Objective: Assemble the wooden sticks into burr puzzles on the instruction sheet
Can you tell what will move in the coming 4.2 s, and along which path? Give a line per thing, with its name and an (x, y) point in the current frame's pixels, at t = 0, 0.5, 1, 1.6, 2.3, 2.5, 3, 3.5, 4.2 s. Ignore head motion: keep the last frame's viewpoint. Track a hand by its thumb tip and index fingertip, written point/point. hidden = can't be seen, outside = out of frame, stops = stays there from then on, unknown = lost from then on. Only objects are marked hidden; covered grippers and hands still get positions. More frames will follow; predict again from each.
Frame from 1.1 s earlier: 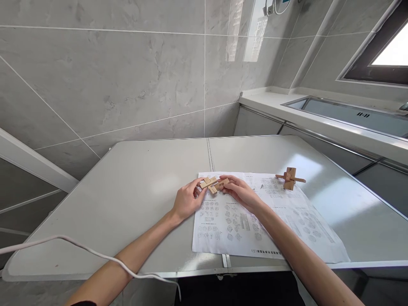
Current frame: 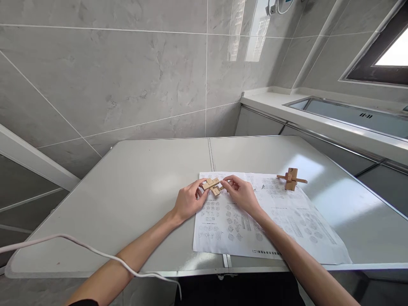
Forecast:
left hand: (209, 190)/(209, 181) (208, 192)/(210, 181) (210, 192)/(213, 182) (219, 204)/(215, 181) (219, 204)/(216, 183) (219, 204)/(214, 183) (217, 205)/(214, 181) (217, 202)/(213, 181) (218, 205)/(216, 184)
right hand: (221, 181)/(223, 186) (219, 184)/(223, 188) (216, 188)/(221, 191) (217, 187)/(222, 191) (217, 189)/(222, 193) (219, 187)/(222, 192) (220, 184)/(217, 193) (219, 187)/(221, 200) (218, 190)/(224, 206)

